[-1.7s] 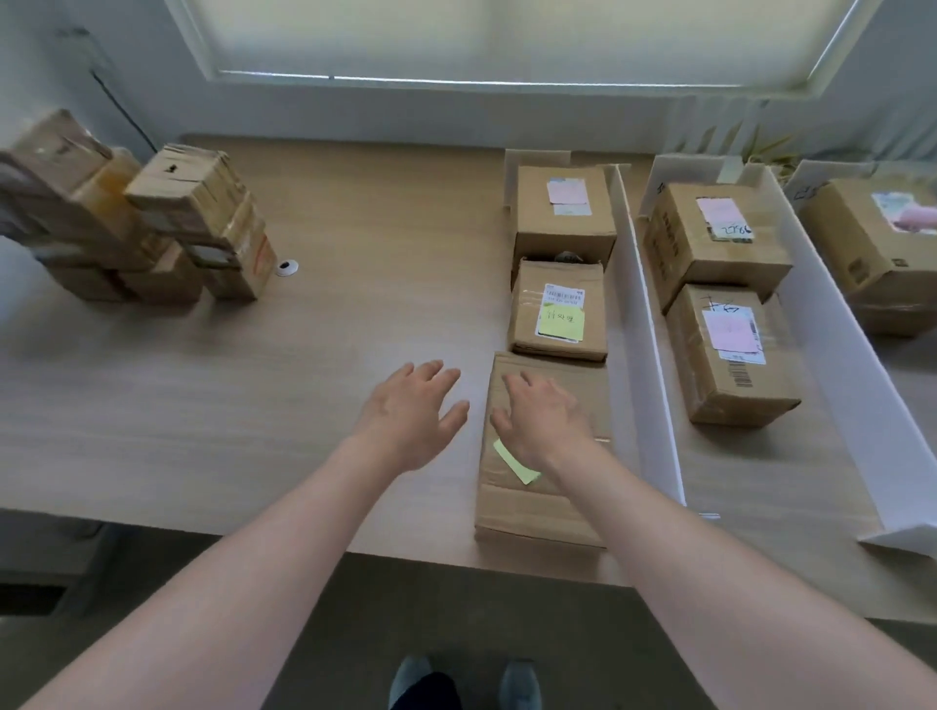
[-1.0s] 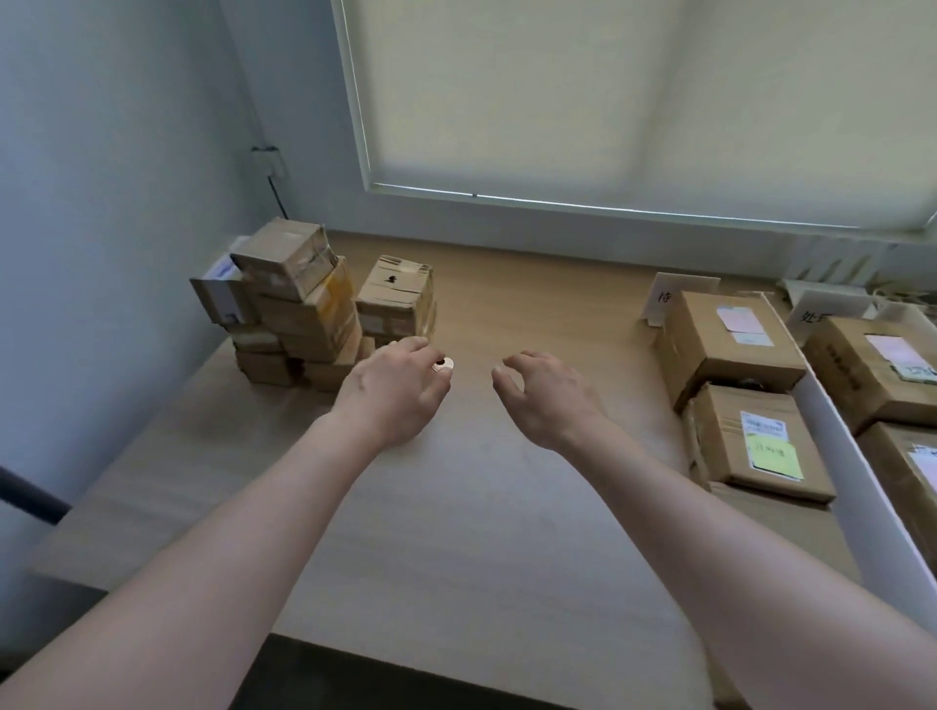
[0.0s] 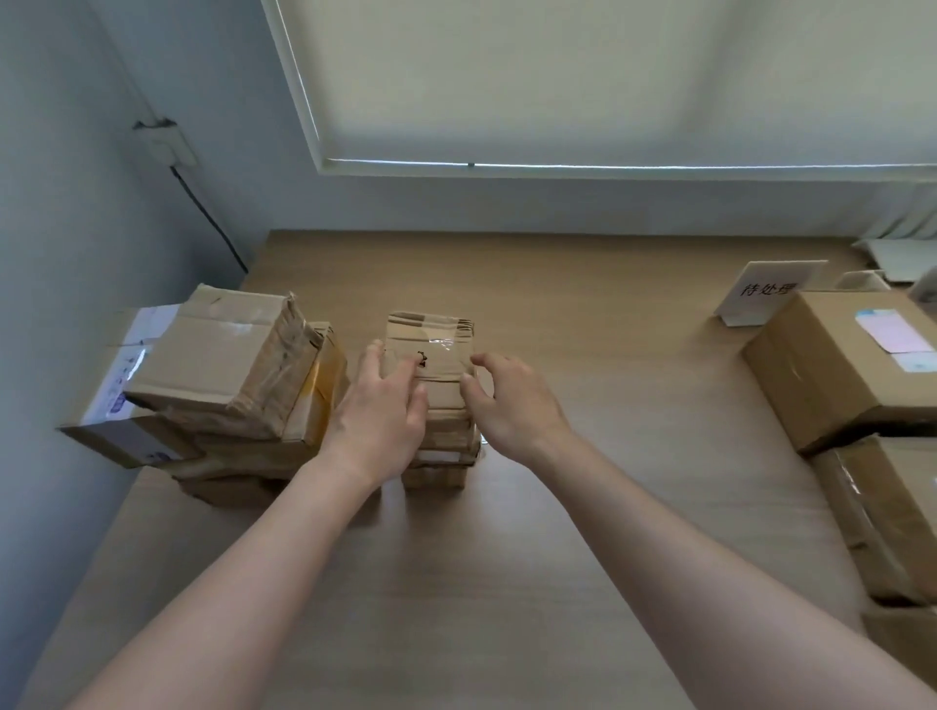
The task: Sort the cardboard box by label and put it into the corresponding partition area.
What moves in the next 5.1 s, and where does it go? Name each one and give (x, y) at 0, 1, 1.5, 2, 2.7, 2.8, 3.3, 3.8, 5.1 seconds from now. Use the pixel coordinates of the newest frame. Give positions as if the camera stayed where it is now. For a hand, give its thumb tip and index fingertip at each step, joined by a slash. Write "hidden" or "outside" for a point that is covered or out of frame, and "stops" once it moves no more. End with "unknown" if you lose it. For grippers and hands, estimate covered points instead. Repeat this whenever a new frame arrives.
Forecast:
small cardboard box with green note: (429, 362) (436, 320) (502, 343) (798, 597) hidden hidden hidden hidden outside
left hand: (424, 385)/(417, 357) (336, 290)/(370, 330) (449, 381)/(422, 317) (643, 642)/(680, 505) unknown
right hand: (465, 373)/(470, 358) (503, 315)/(495, 345) (544, 387)/(566, 327) outside unknown

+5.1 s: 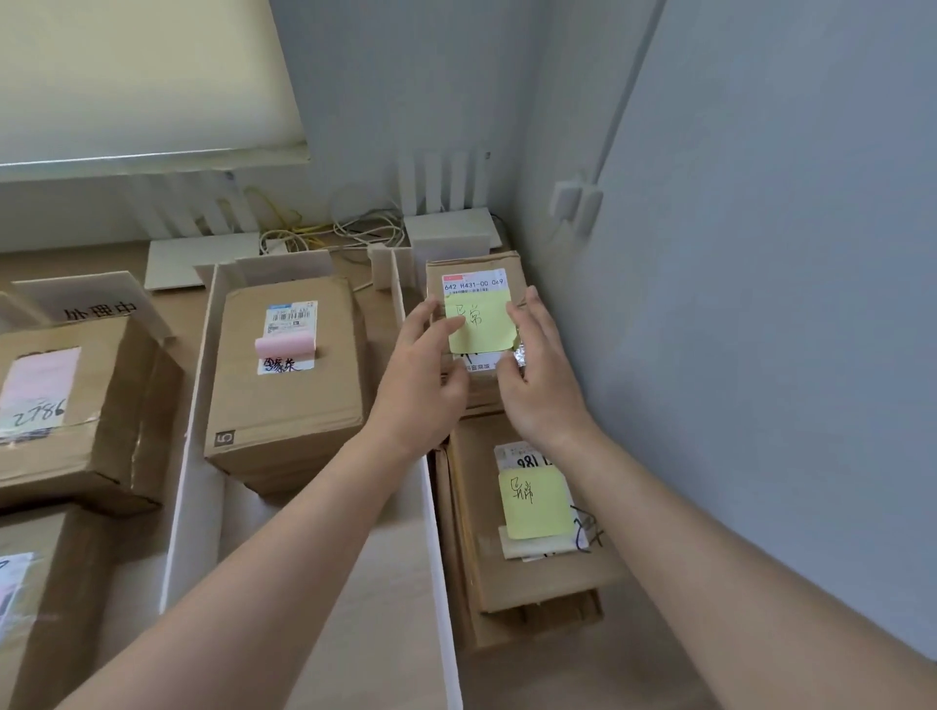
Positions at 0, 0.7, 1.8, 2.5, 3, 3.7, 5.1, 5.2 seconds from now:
small cardboard box with green note: (477, 325) (477, 342) (482, 356) stops
right hand: (508, 352)/(510, 300) (496, 359)/(495, 319) unknown

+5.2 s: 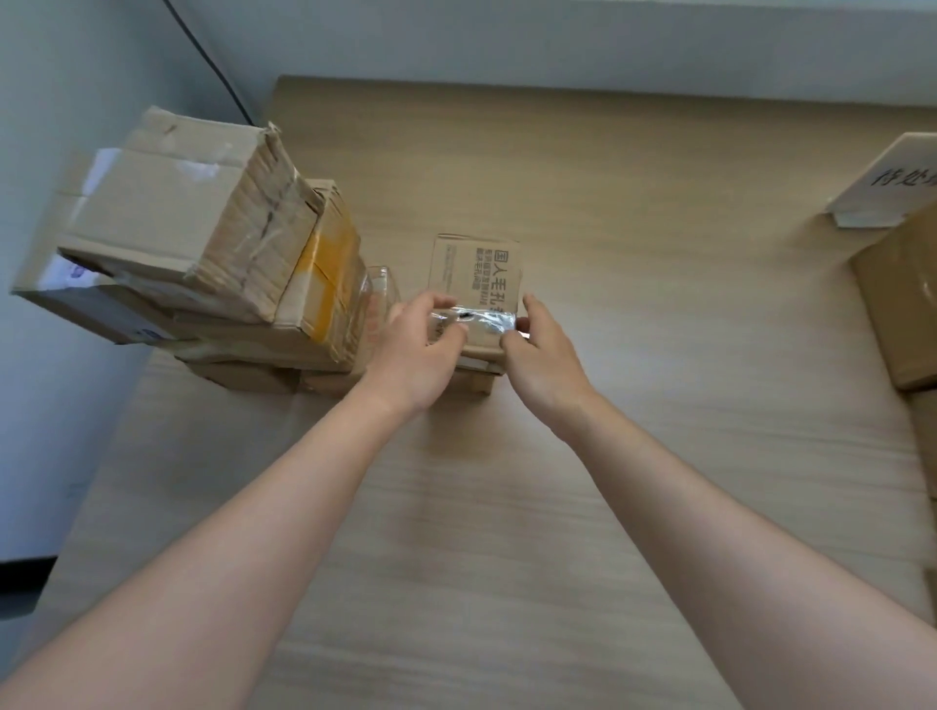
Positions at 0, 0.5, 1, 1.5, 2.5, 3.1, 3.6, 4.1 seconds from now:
small printed cardboard box with blue note: (474, 293) (485, 274) (517, 278) (603, 313) hidden hidden hidden hidden
left hand: (465, 324)/(461, 305) (441, 267)/(465, 246) (368, 195)/(431, 266) (534, 283)/(509, 228) unknown
right hand: (509, 337)/(493, 313) (535, 294)/(518, 268) (587, 300)/(605, 229) (720, 295)/(744, 255) unknown

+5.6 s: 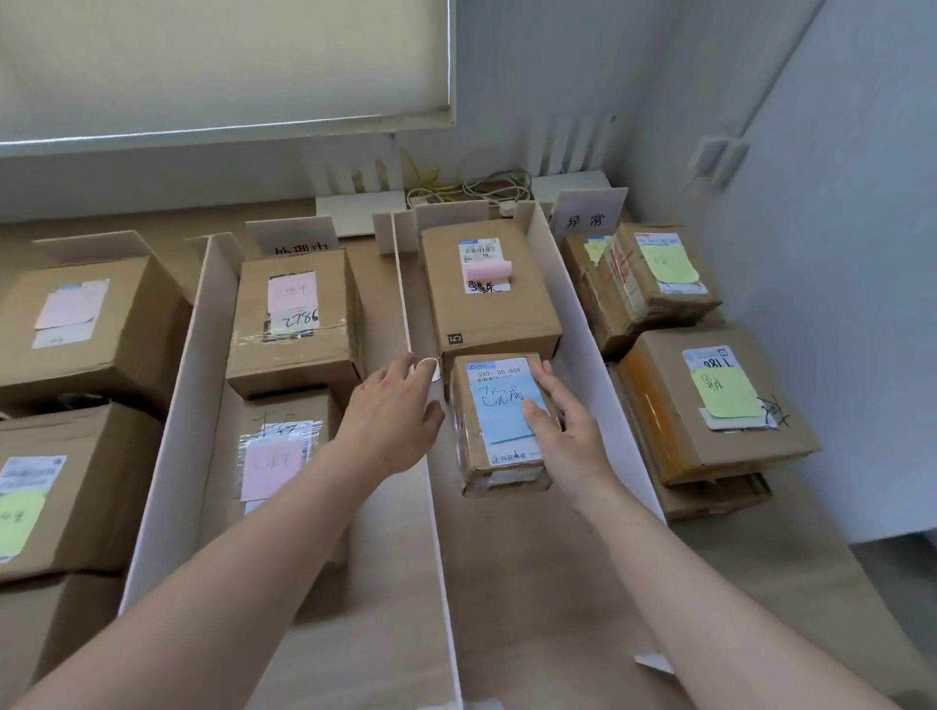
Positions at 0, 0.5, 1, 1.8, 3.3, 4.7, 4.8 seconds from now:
small printed cardboard box with blue note: (501, 419) (476, 439) (474, 435) (476, 446) stops
left hand: (434, 403)/(430, 364) (440, 424)/(425, 392) (440, 442)/(431, 405) (235, 578)/(203, 521) unknown
right hand: (527, 398)/(534, 359) (491, 430)/(494, 400) (490, 428)/(493, 400) (281, 531)/(285, 456) unknown

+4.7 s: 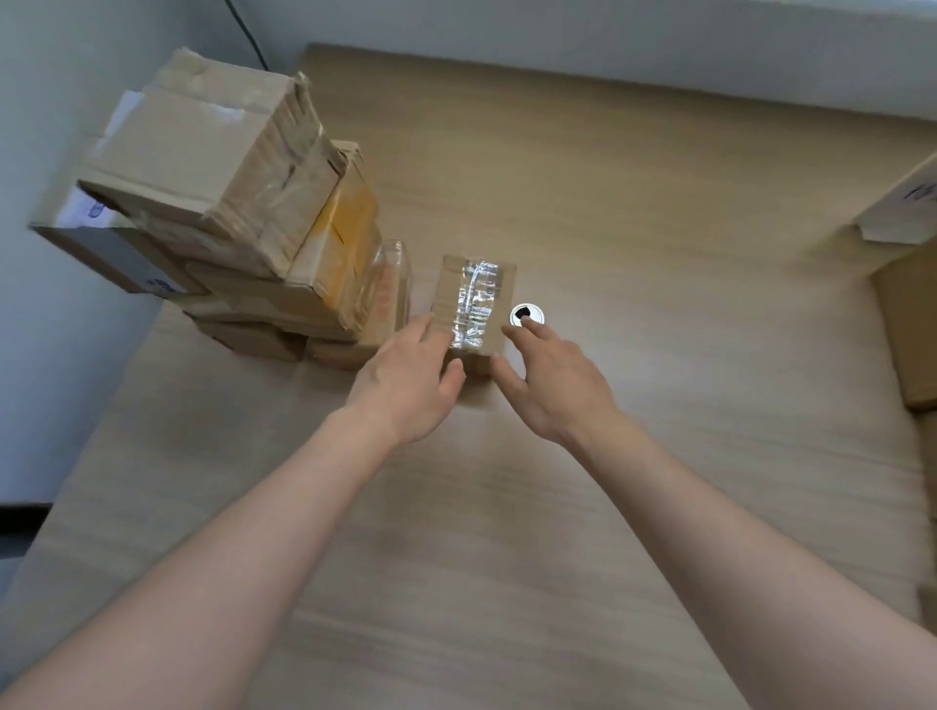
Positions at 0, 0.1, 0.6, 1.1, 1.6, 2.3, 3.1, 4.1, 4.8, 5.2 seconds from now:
small taped cardboard box with blue note: (473, 309) (473, 309) (470, 307) (487, 292) (521, 266) (596, 243) hidden hidden hidden hidden
left hand: (455, 362)/(442, 342) (458, 355)/(449, 337) (455, 331)/(442, 311) (443, 313)/(447, 259) (409, 194)/(454, 240) (781, 434)/(321, 76) unknown
right hand: (498, 352)/(509, 340) (496, 343)/(504, 329) (482, 336)/(493, 297) (511, 289)/(515, 286) (601, 256)/(594, 307) (921, 392)/(834, 292) unknown

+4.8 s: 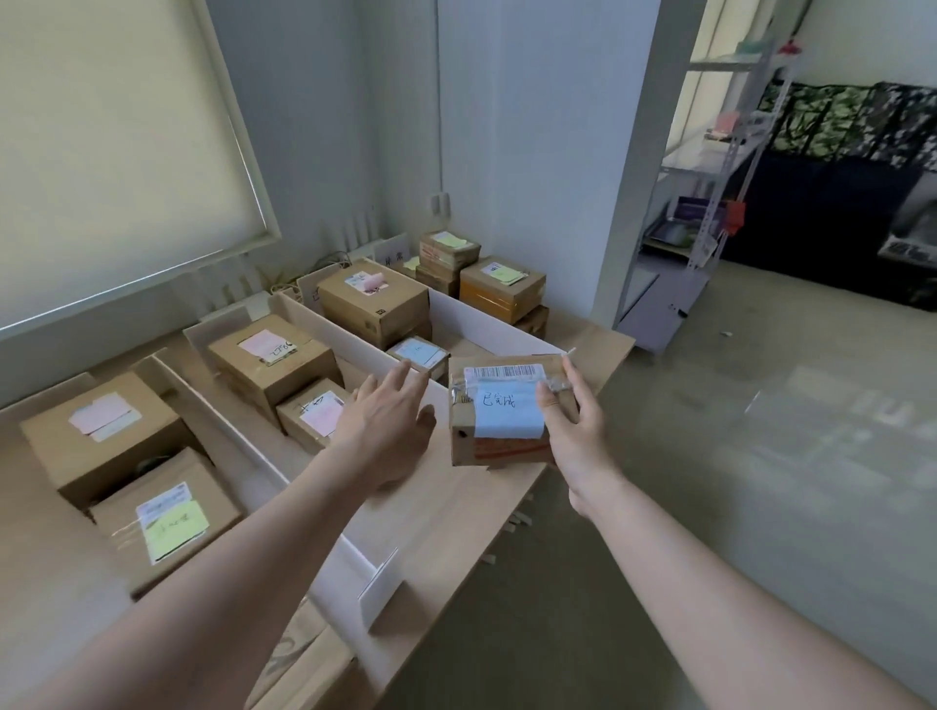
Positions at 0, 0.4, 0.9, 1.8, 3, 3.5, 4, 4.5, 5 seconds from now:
small taped cardboard box with blue note: (508, 410) (524, 352) (496, 340) (465, 380) (537, 330) hidden hidden hidden hidden
left hand: (432, 405)/(426, 369) (466, 350)/(454, 334) (450, 338)/(439, 336) (449, 371)/(427, 376) (425, 313)/(392, 322) (250, 468)/(142, 472) unknown
right hand: (540, 379)/(565, 351) (547, 325)/(552, 305) (509, 315)/(509, 302) (473, 362)/(470, 357) (440, 298)/(400, 290) (274, 438)/(203, 391) outside unknown

